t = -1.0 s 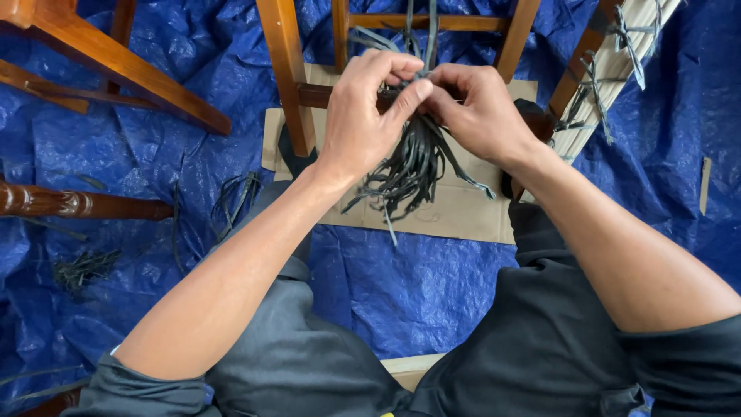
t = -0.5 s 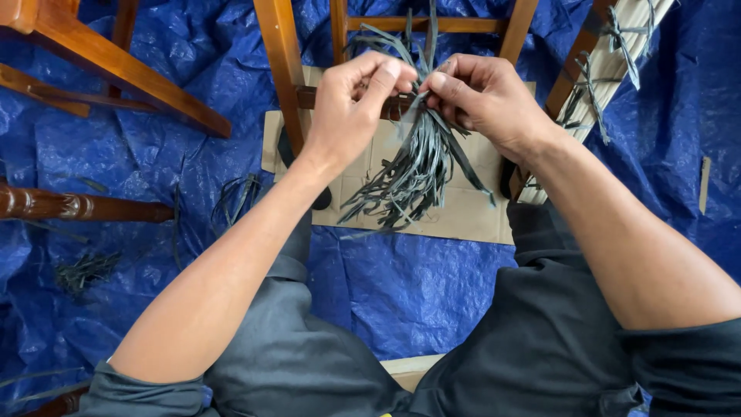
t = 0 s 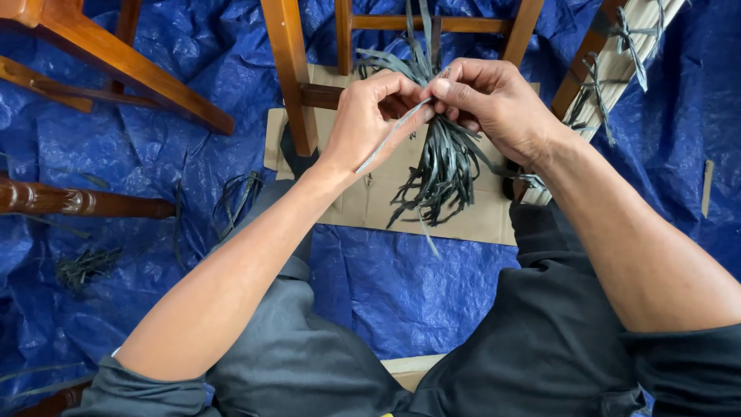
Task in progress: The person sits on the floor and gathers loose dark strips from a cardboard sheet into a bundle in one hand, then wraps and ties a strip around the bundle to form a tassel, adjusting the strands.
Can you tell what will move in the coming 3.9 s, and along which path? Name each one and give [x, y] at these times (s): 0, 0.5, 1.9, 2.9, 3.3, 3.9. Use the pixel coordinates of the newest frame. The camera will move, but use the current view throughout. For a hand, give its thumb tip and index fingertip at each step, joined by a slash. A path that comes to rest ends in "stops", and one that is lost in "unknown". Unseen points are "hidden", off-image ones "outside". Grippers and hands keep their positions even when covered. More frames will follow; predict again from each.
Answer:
bundle of dark strips: [440, 145] [430, 140] [426, 139] [421, 134] [419, 129] [420, 138]
left hand: [432, 108]/[423, 106] [420, 100]/[412, 99] [413, 91]/[420, 80] [399, 94]/[391, 93] [383, 83]/[374, 86] [394, 103]/[390, 105]
right hand: [439, 87]/[435, 98] [427, 100]/[428, 89] [426, 90]/[444, 83] [431, 85]/[440, 83] [456, 79]/[457, 70] [429, 99]/[426, 112]

